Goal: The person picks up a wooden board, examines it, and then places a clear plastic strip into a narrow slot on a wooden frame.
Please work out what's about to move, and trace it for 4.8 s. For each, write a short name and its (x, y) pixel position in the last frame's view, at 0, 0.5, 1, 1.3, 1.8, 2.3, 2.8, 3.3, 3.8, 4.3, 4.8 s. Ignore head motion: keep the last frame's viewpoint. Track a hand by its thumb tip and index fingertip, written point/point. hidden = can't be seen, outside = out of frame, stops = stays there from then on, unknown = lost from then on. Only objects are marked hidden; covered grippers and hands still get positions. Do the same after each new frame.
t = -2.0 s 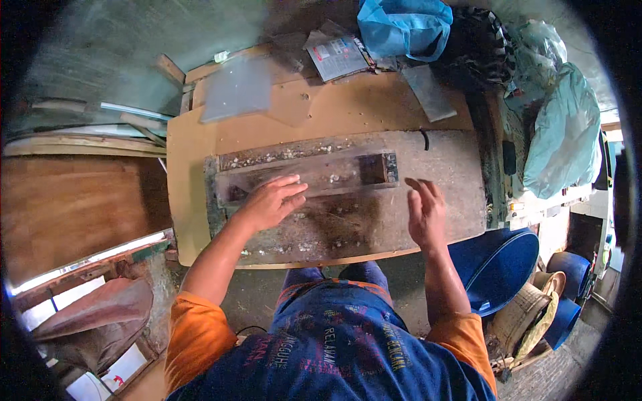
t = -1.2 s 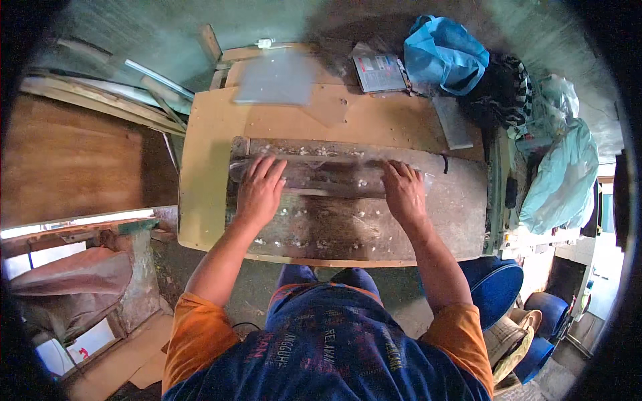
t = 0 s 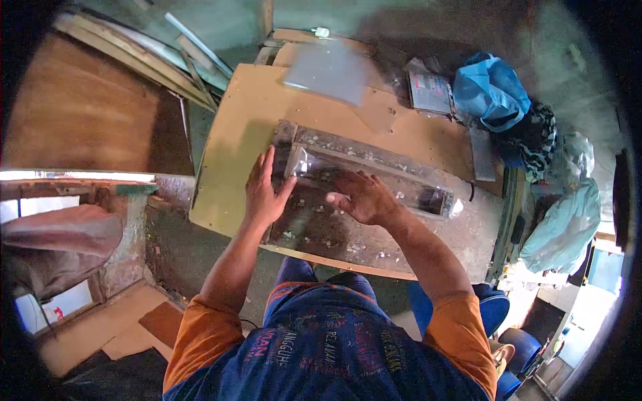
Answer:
left hand: (294, 178)/(271, 146) (299, 179)/(274, 148) (300, 173)/(272, 143) (309, 173)/(293, 154) (295, 165)/(289, 169) (298, 163)/(292, 167) (295, 163)/(291, 169) (293, 162)/(288, 165) (287, 167)/(280, 163) (390, 198)/(397, 187) (416, 216)/(418, 205)
right hand: (331, 199)/(336, 178) (312, 192)/(314, 176) (302, 194)/(305, 173) (316, 192)/(320, 174) (315, 190)/(323, 175) (304, 192)/(302, 170) (368, 203)/(361, 193) (378, 213)/(382, 196) (385, 213)/(391, 197) (428, 232)/(425, 218) (415, 244)/(416, 230)

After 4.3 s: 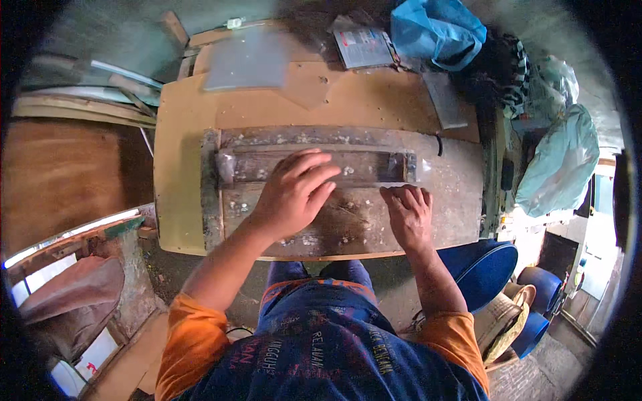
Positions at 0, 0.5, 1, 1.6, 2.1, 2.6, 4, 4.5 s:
clear plastic strip: (323, 167) (324, 171) (327, 169) (323, 170) (322, 169) (321, 170) (309, 163) (306, 165)
left hand: (326, 182)/(330, 168) (375, 189)/(376, 176) (381, 190)/(383, 174) (375, 189)/(378, 174) (369, 191)/(378, 174) (372, 191)/(371, 176) (260, 220)/(244, 195) (253, 218)/(237, 189)
right hand: (393, 204)/(386, 190) (381, 220)/(378, 205) (384, 216)/(382, 201) (411, 184)/(429, 165) (413, 164)/(422, 148) (422, 159)/(432, 146) (267, 183)/(255, 173) (273, 175)/(257, 173)

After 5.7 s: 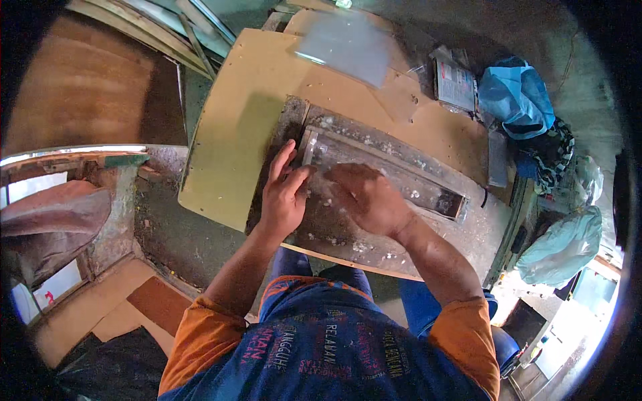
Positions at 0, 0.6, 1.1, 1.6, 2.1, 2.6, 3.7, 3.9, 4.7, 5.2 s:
left hand: (304, 180)/(312, 168) (305, 177)/(313, 162) (353, 172)/(364, 153) (333, 181)/(338, 133) unknown
right hand: (339, 192)/(333, 174) (349, 179)/(335, 169) (410, 198)/(412, 176) (412, 212)/(438, 173) (413, 210)/(438, 171) (409, 212)/(439, 172) (436, 270)/(451, 262) (451, 272)/(464, 267) (508, 244)/(512, 243) (526, 269)/(531, 266)

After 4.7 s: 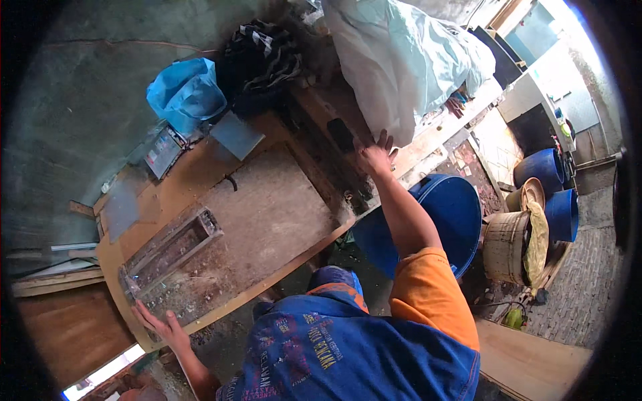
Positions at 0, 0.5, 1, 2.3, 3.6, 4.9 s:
large pale green plastic bag: (406, 60) (412, 53) (413, 44) (405, 57) stops
short flat wooden stick: (319, 180) (319, 180) (319, 180) (319, 180) (311, 172) (221, 308)
left hand: (165, 310)/(138, 302) (171, 315)/(144, 308) (177, 310)/(148, 302) (190, 305)/(157, 297) (219, 310)/(186, 297) (243, 329)/(239, 332)
right hand: (357, 145)/(366, 135) (407, 129)/(412, 118) (430, 109)/(436, 97) (403, 129)/(408, 131) (317, 181)/(321, 178) (284, 280)/(278, 276)

